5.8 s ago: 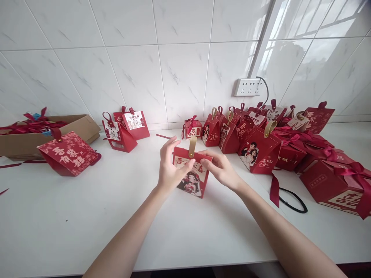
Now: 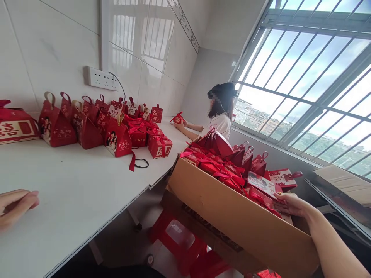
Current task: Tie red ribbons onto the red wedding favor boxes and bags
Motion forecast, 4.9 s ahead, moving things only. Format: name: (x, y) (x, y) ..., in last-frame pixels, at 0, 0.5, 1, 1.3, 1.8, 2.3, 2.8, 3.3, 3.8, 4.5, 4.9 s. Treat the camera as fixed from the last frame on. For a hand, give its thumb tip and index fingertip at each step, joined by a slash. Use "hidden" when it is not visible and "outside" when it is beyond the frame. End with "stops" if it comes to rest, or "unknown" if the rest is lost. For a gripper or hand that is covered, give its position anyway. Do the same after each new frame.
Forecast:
red favor box with couple picture and gold loop: (262, 186) (255, 183) hidden hidden hidden hidden hidden hidden hidden hidden hidden

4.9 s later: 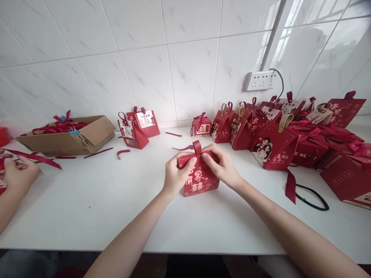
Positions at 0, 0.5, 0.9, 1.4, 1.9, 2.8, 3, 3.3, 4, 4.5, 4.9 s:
red floral favor box with red loop: (199, 175) (198, 175) (198, 176) (198, 175) (200, 175) (202, 176) (202, 176) (214, 205) (202, 168) (200, 175) (200, 175)
left hand: (195, 157)/(194, 156) (193, 157)/(193, 157) (194, 157)/(194, 158) (194, 157)/(194, 158) (195, 158)/(195, 159) (200, 161)/(200, 163) (200, 161)/(200, 163) (195, 164)/(206, 168) (198, 160)/(187, 159) (195, 158)/(195, 158) (196, 159)/(197, 158)
right hand: (203, 152)/(202, 157) (202, 154)/(200, 158) (202, 158)/(198, 158) (202, 156)/(198, 158) (203, 156)/(198, 158) (202, 154)/(203, 155) (203, 152)/(205, 156) (215, 162)/(214, 165) (220, 139)/(211, 148) (203, 156)/(202, 157) (204, 156)/(204, 158)

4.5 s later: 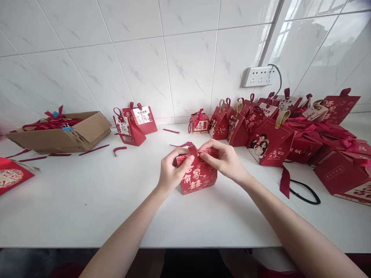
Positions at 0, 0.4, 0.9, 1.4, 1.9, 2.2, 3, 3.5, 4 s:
red floral favor box with red loop: (198, 172) (198, 172) (198, 172) (199, 173) (201, 180) (198, 176) (199, 178) (200, 179) (194, 167)
left hand: (192, 156)/(192, 156) (194, 157)/(195, 156) (194, 155)/(194, 155) (200, 166)/(199, 152) (194, 161)/(193, 152) (191, 157)/(190, 158) (195, 159)/(194, 162) (196, 159)/(194, 165) (187, 156)/(188, 157)
right hand: (201, 154)/(199, 154) (201, 154)/(202, 156) (198, 153)/(200, 154) (200, 150)/(203, 147) (206, 155)/(197, 161) (205, 152)/(201, 154) (204, 158)/(201, 159) (204, 159)/(200, 161) (203, 150)/(207, 145)

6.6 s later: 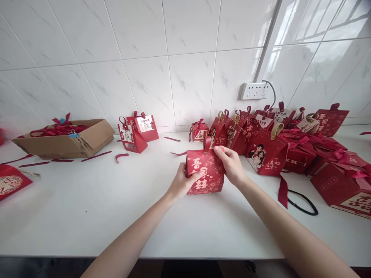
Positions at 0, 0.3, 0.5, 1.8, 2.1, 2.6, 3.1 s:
red floral favor box with red loop: (205, 171) (195, 168) (194, 165) (195, 181) (197, 185) (198, 183) (198, 181)
left hand: (202, 171)/(193, 166) (197, 167)/(207, 177) (199, 171)/(210, 184) (186, 161)/(186, 157) (191, 166)/(190, 170) (189, 180)/(197, 167) (192, 165)/(190, 162)
right hand: (214, 147)/(215, 156) (213, 151)/(205, 144) (205, 153)/(196, 160) (195, 175)/(202, 169) (200, 166)/(201, 167) (196, 176)/(201, 170) (204, 163)/(202, 165)

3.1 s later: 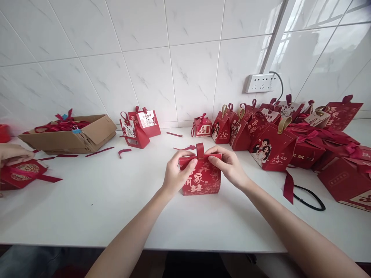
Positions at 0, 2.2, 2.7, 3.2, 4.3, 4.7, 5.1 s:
red favor box with white illustrated flap and window: (134, 133) hidden hidden hidden (134, 132) (136, 133) (183, 140)

